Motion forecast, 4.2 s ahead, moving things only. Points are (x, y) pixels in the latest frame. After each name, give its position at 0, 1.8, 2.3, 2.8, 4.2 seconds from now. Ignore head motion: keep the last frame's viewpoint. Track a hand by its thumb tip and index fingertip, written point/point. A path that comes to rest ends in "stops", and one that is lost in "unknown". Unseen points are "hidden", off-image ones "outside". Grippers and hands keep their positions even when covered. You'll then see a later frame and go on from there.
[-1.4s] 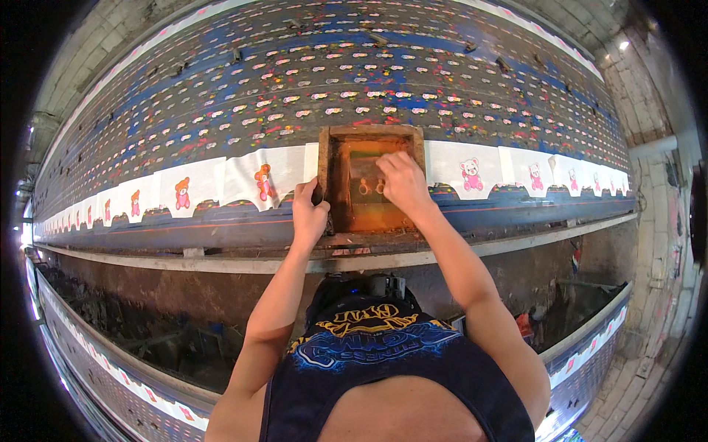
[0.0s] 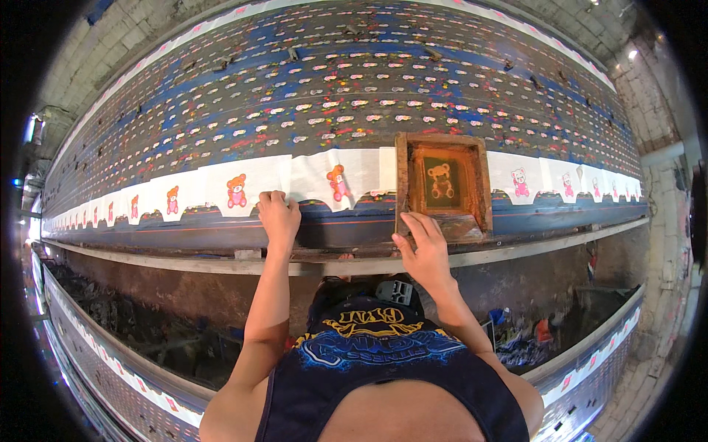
wooden screen-printing frame with bear stencil: (442, 187) (432, 191) (433, 186) (493, 181) (504, 186)
ink-stained squeegee: (454, 227) (454, 227) (454, 227) (454, 227) (523, 216)
left hand: (289, 201)/(283, 198) (390, 202)/(376, 182) (387, 203)/(377, 182) (450, 196)/(444, 173) (473, 203)/(465, 182)
right hand: (397, 237)/(405, 215) (480, 217)/(484, 209) (479, 213)/(479, 207) (531, 209)/(529, 204) (529, 226)/(527, 215)

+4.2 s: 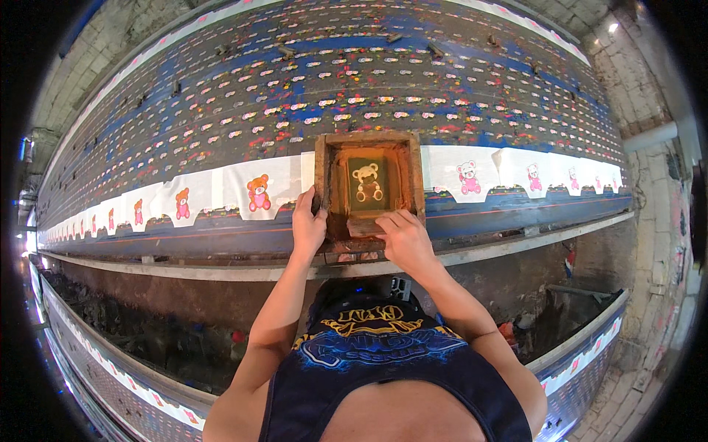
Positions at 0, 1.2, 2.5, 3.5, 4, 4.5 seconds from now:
wooden screen-printing frame with bear stencil: (368, 188) (368, 191) (463, 185) stops
ink-stained squeegee: (368, 227) (374, 236) (476, 227) (457, 152) (484, 179) (468, 208)
left hand: (320, 211)/(312, 187) (321, 210)/(313, 187) (412, 204)/(403, 181) (419, 205)/(409, 180) stops
right hand: (387, 239)/(381, 225) (389, 245)/(396, 222) (498, 218)/(507, 201) (467, 160)/(465, 151) (492, 180)/(485, 175) (481, 216)/(478, 204)

